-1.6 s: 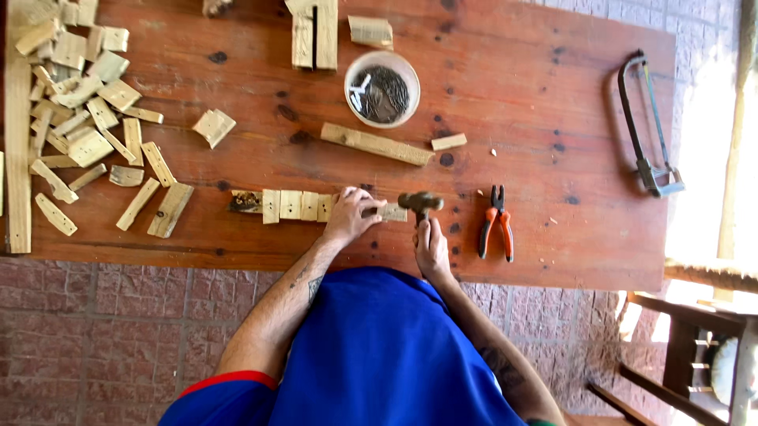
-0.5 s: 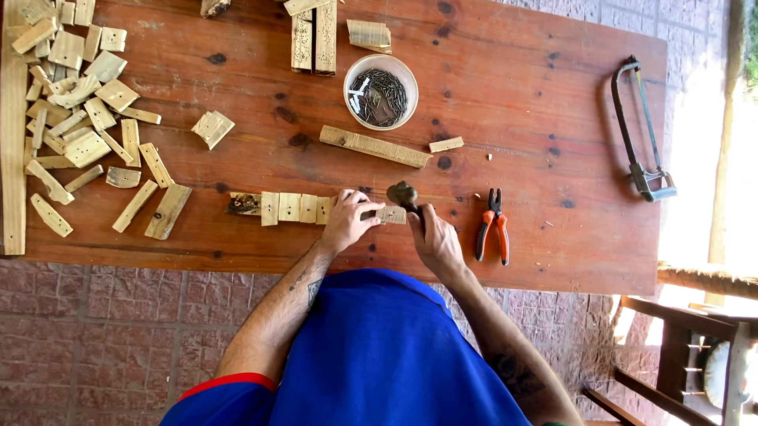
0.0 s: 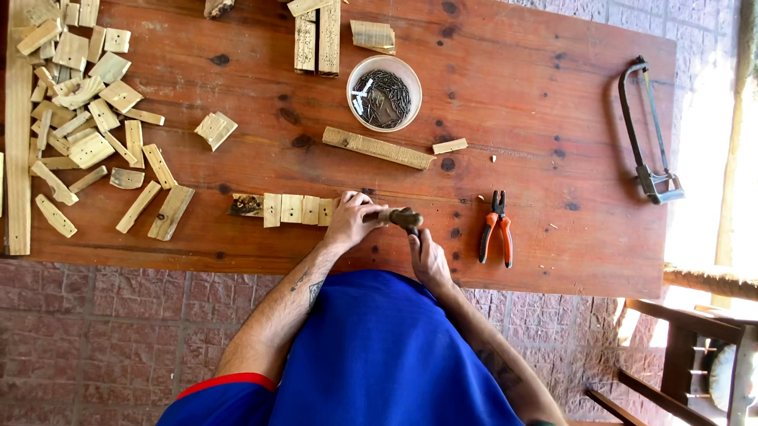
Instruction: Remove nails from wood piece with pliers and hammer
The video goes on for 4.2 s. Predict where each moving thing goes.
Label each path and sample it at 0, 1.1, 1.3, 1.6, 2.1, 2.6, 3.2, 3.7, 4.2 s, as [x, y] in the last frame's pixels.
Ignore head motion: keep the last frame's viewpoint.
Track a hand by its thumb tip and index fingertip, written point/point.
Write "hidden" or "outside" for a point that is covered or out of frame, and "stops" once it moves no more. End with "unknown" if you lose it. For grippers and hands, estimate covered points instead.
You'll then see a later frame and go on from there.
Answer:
ball-peen hammer with wooden handle: [415, 233] [447, 229] [456, 245] [450, 252] [442, 254] stops
orange-handled pliers: [496, 225] [496, 225] [496, 225] [496, 225] [502, 215] [439, 231] [414, 236] [432, 194] [419, 114]
small pale wooden block with holes: [370, 215] [373, 210] [392, 217] [389, 211] [367, 219] [366, 217] [367, 220] [361, 233] [305, 213]
left hand: [383, 222]/[383, 211] [382, 219]/[385, 206] [384, 220]/[388, 212] [381, 214]/[389, 199] [361, 191]/[384, 209] [350, 184]/[378, 204] [356, 185]/[381, 204] [362, 208]/[371, 219] [301, 202]/[303, 199]
right hand: [415, 232]/[417, 239] [432, 228]/[438, 228] [437, 242]/[451, 239] [432, 250]/[444, 246] [487, 231]/[499, 234] [439, 246]/[447, 238] [422, 250]/[432, 226] [435, 215]/[448, 193] [411, 142]/[433, 145]

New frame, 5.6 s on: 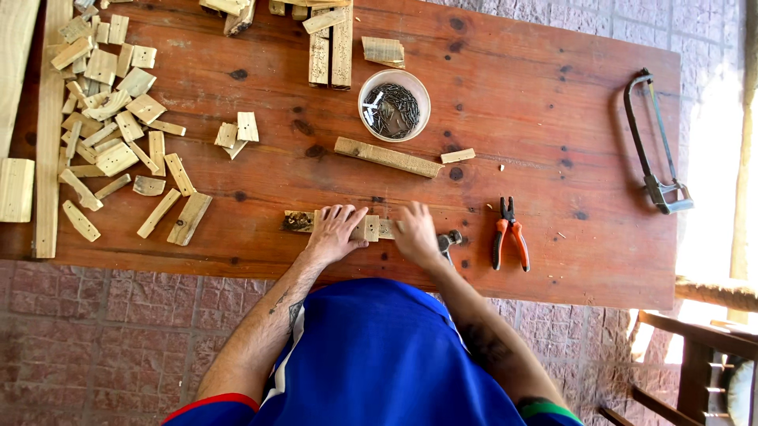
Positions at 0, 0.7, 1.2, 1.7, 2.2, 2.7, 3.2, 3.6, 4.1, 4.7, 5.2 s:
wooden strip with nailed-on blocks: [358, 227] [361, 229] [357, 224] [329, 212] stops
small pale wooden block with holes: [372, 228] [372, 230] [394, 231] [405, 229] [400, 231] [394, 223] [363, 206] [288, 164] [195, 125] stops
left hand: [371, 245]/[367, 209] [366, 247]/[368, 207] [360, 243]/[366, 204] [396, 229]/[398, 224] [399, 224]/[399, 223] [397, 221]/[391, 223] [364, 206]/[359, 203] [284, 172]/[282, 169] [318, 211]/[316, 186] [318, 230]/[320, 199] [316, 229]/[320, 198]
right hand: [395, 223]/[400, 216] [372, 219]/[377, 219] [400, 219]/[399, 217] [412, 221]/[413, 213] [408, 222]/[409, 211] [394, 230]/[396, 222] [366, 190]/[368, 185] [395, 154]/[405, 134] [331, 204]/[333, 199] [327, 204]/[330, 203] [317, 198]/[329, 203]

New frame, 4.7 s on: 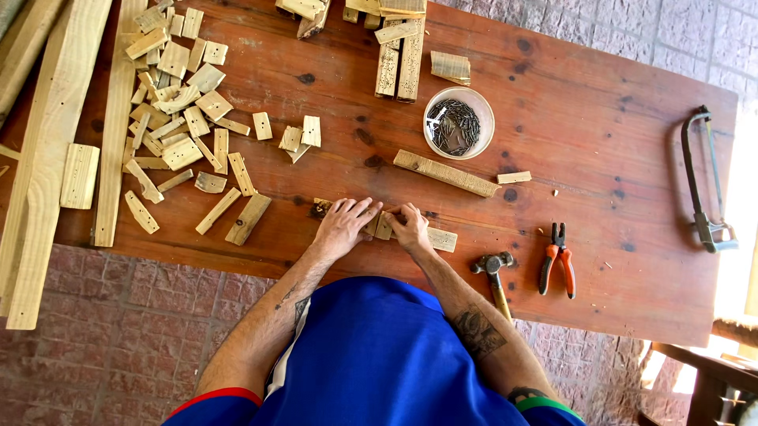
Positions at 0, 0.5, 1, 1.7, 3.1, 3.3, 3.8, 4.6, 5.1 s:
right hand: [383, 216]/[386, 214] [377, 210]/[386, 215] [378, 214]/[387, 216] [376, 245]/[381, 211] [384, 227]/[384, 216] [383, 238]/[384, 218] [385, 242]/[388, 218] [373, 232]/[381, 213] [382, 232]/[381, 218]

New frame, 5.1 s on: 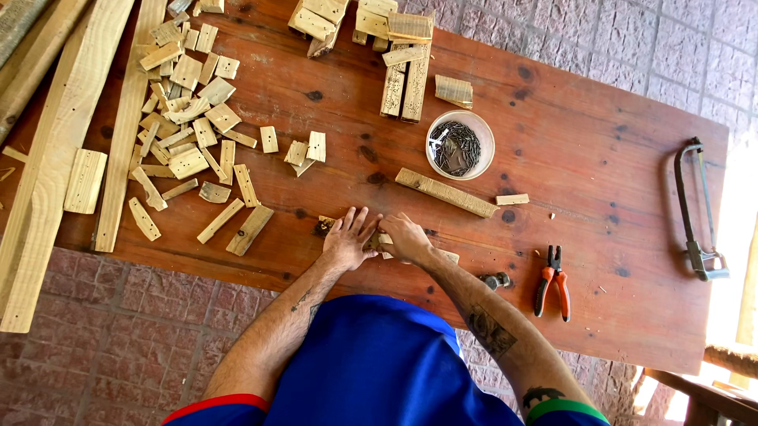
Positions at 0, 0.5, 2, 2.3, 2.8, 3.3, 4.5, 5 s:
wooden strip with nailed-on blocks: [387, 243] [387, 243] [406, 251] stops
left hand: [378, 254]/[378, 219] [379, 255]/[379, 220] [398, 264]/[397, 230] [397, 265]/[397, 230] [396, 230]/[394, 229] [406, 216]/[401, 219] [398, 221]/[396, 222] [397, 223]/[396, 222]
right hand: [383, 249]/[383, 235] [383, 251]/[384, 235] [404, 268]/[406, 237] [407, 271]/[406, 240] stops

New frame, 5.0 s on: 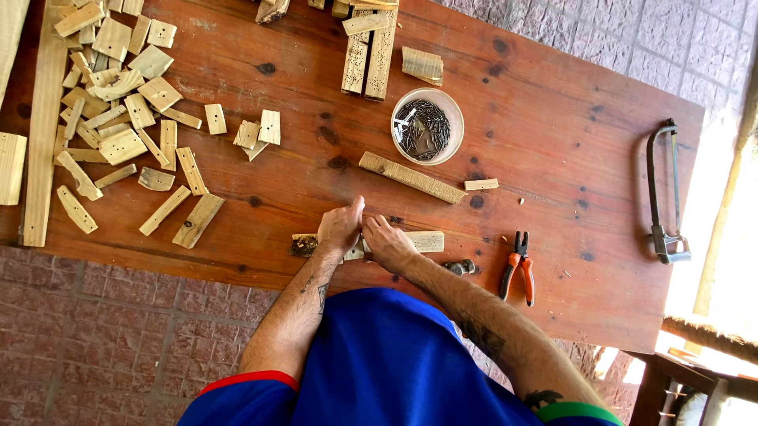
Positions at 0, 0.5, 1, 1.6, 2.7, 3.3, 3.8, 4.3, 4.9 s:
orange-handled pliers: [519, 264] [519, 264] [519, 264] [519, 264] [519, 264] [519, 264] [519, 263] [526, 260] [448, 253]
left hand: [360, 212]/[359, 212] [358, 213]/[357, 212] [359, 212]/[358, 212] [362, 207]/[357, 211] [359, 261]/[357, 233] [360, 261]/[358, 232] [369, 261]/[370, 231] [375, 257]/[368, 250] [365, 258]/[362, 225]
right hand: [366, 260]/[370, 236] [367, 259]/[368, 235] [366, 255]/[369, 234] [368, 266]/[369, 236] [369, 265]/[366, 232] [368, 266]/[364, 236] [510, 272]/[534, 264] [516, 280]/[533, 272] [452, 275]/[463, 269]

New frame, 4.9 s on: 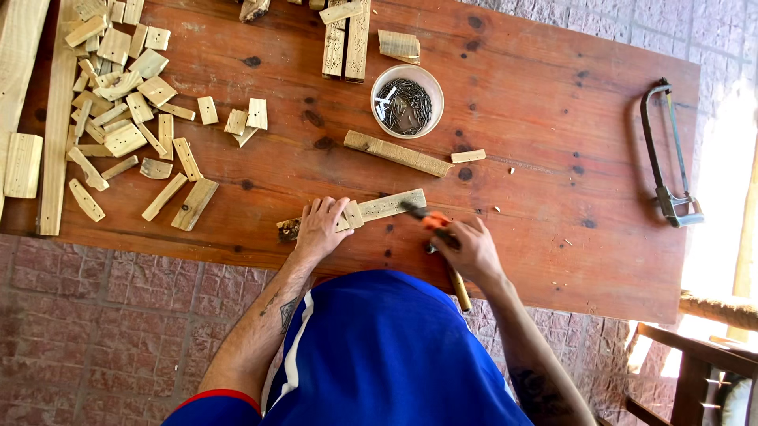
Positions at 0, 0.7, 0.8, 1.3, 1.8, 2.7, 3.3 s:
orange-handled pliers: [435, 221] [372, 210] [368, 208] [357, 209] [352, 208] [369, 204] [370, 213]
right hand: [435, 237]/[445, 231] [386, 218]/[391, 218] [383, 216]/[387, 216] [378, 222]/[381, 216] [366, 216]/[369, 211] [383, 217]/[385, 205] [384, 215]/[386, 208]

